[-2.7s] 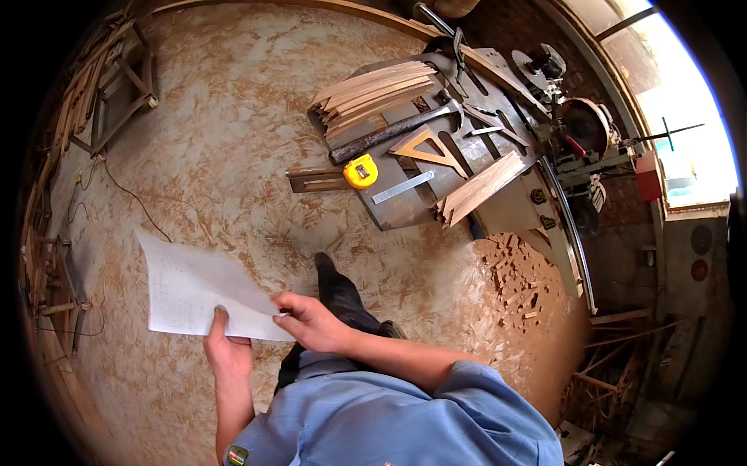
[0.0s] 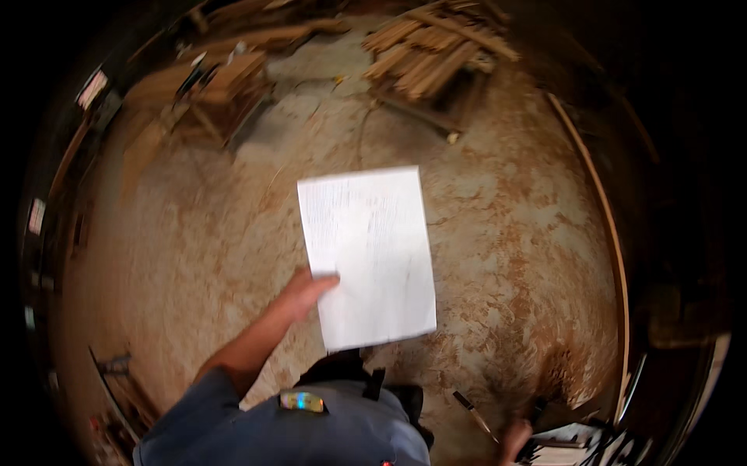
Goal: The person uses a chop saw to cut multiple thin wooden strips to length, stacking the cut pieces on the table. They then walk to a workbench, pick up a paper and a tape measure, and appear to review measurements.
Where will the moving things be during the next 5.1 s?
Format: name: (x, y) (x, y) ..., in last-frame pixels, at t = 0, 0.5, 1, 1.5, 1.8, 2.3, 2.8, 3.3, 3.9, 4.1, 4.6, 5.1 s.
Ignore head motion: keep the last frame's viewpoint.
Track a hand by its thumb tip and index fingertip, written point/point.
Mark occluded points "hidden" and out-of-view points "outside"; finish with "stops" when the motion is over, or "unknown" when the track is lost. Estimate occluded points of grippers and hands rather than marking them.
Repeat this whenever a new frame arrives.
white sheet of paper with handwritten notes: (369, 256) (291, 127) (283, 82) (296, 52) (308, 37) (353, 33) (380, 36) (417, 41) (421, 46) stops
yellow tape measure: hidden hidden hidden hidden hidden hidden (338, 24) (340, 23) (355, 20) (359, 15) (366, 10) (383, 9)
black marker pen: hidden (419, 295) (397, 199) (373, 108) (361, 66) (369, 41) (383, 42) (408, 47) (408, 50) (410, 53) (412, 50) (406, 44)
left hand: (334, 285)/(339, 280) (271, 150)/(274, 149) (267, 96)/(270, 98) (279, 58)/(282, 62) (292, 39)/(294, 41) (336, 32)/(339, 36) (338, 25)/(344, 27) (351, 24)/(351, 28) (356, 20)/(359, 25) (361, 18)/(363, 23) (369, 13)/(371, 17) (387, 11)/(389, 15)
right hand: (516, 412)/(514, 417) (409, 304)/(412, 310) (391, 230)/(396, 240) (359, 152)/(366, 157) (354, 66)/(358, 72) (361, 41)/(360, 43) (375, 42)/(374, 43) (403, 46)/(402, 47) (405, 49)/(403, 50) (407, 51)/(406, 54) (409, 49)/(409, 51) (405, 44)/(408, 48)

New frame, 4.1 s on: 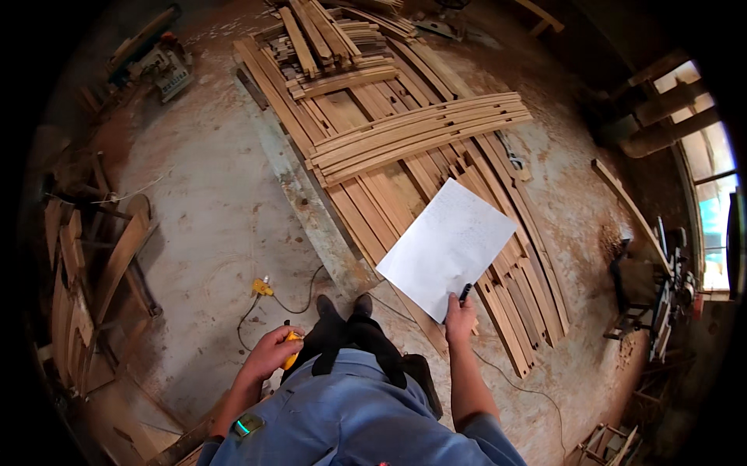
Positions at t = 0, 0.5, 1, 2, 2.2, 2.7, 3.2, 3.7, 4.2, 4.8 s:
white sheet of paper with handwritten notes: (447, 248) (454, 245) (448, 245) (398, 171) (400, 176) (375, 171) (364, 166) (366, 162) (350, 131) (372, 132)
yellow tape measure: (291, 351) (270, 326) (232, 241) (202, 280) (202, 302) (194, 305) (187, 286) (196, 203) (198, 132) (229, 119)
black marker pen: (465, 295) (472, 294) (451, 295) hidden hidden (399, 210) (394, 211) (416, 213) (309, 167) (348, 161)
left hand: (300, 345)/(303, 337) (266, 306)/(278, 302) (235, 224)/(246, 225) (196, 257)/(205, 262) (192, 279)/(203, 281) (186, 287)/(196, 287) (181, 267)/(190, 269) (197, 185)/(206, 190) (204, 119)/(213, 123) (240, 108)/(248, 115)
right hand: (451, 295)/(449, 296) (458, 291)/(455, 291) (435, 288)/(439, 284) (402, 232)/(409, 229) (405, 244)/(415, 233) (389, 207)/(388, 207) (384, 208)/(382, 215) (404, 208)/(399, 217) (298, 166)/(294, 174) (338, 152)/(345, 160)

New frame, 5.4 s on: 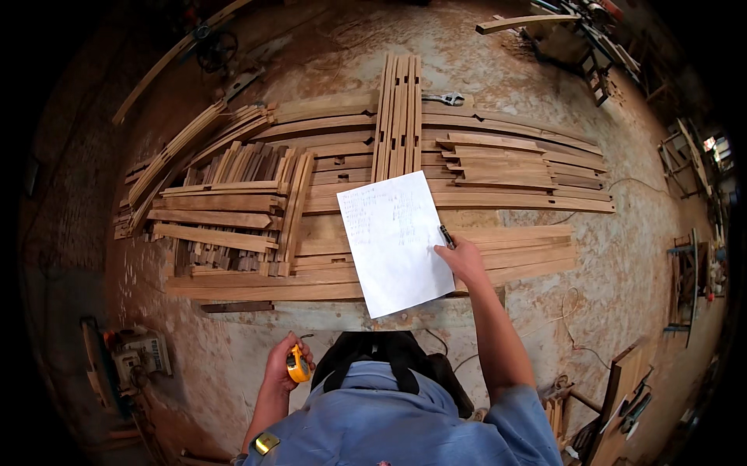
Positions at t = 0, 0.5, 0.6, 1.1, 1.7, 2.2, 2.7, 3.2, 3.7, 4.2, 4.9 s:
white sheet of paper with handwritten notes: (396, 242) (467, 270) (483, 291) (468, 334) (527, 388) (464, 434) outside outside outside outside outside
yellow tape measure: (298, 366) (310, 309) (322, 290) (354, 232) hidden hidden hidden outside outside outside outside
black marker pen: (447, 238) (509, 302) (517, 329) (495, 363) (521, 405) (473, 447) outside outside outside outside outside
left hand: (291, 333)/(299, 345) (320, 278)/(328, 286) (333, 257)/(338, 267) (374, 205)/(375, 207) (393, 189)/(389, 196) (439, 233)/(427, 237) (453, 273)/(438, 274) outside outside outside outside
right hand: (439, 247)/(446, 242) (495, 307)/(494, 299) (503, 329)/(505, 320) (481, 360)/(481, 351) (513, 401)/(514, 394) (469, 444)/(467, 438) outside outside outside outside outside

